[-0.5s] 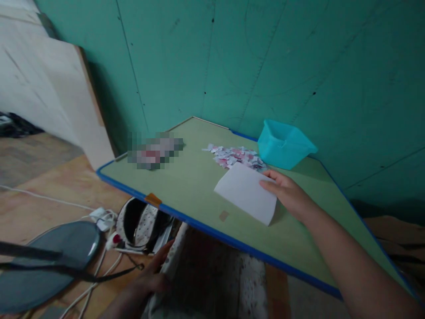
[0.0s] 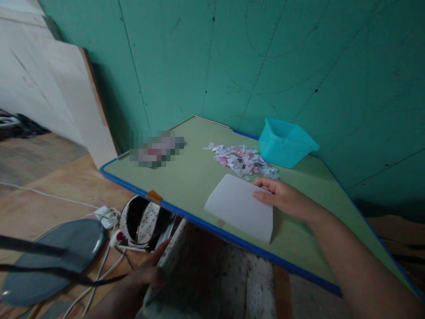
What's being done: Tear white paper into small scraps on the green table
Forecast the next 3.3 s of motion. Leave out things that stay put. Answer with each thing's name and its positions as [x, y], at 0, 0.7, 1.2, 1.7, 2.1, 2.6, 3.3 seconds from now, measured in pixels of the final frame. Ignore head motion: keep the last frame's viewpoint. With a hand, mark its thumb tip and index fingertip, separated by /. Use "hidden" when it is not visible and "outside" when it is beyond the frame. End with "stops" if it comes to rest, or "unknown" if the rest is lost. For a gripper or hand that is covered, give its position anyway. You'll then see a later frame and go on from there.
white paper sheet: [240, 206] [239, 202] [237, 202] [236, 203] [232, 208] stops
left hand: [162, 285]/[171, 243] [168, 278]/[173, 242] [169, 278]/[174, 241] [166, 278]/[172, 237] [164, 280]/[172, 244] [163, 275]/[173, 244] [165, 277]/[176, 244]
right hand: [254, 195]/[251, 193] [254, 189]/[252, 189] [252, 190]/[251, 191] [251, 191]/[249, 191] [246, 194]/[244, 195] [244, 199]/[242, 194] [245, 201]/[242, 195]

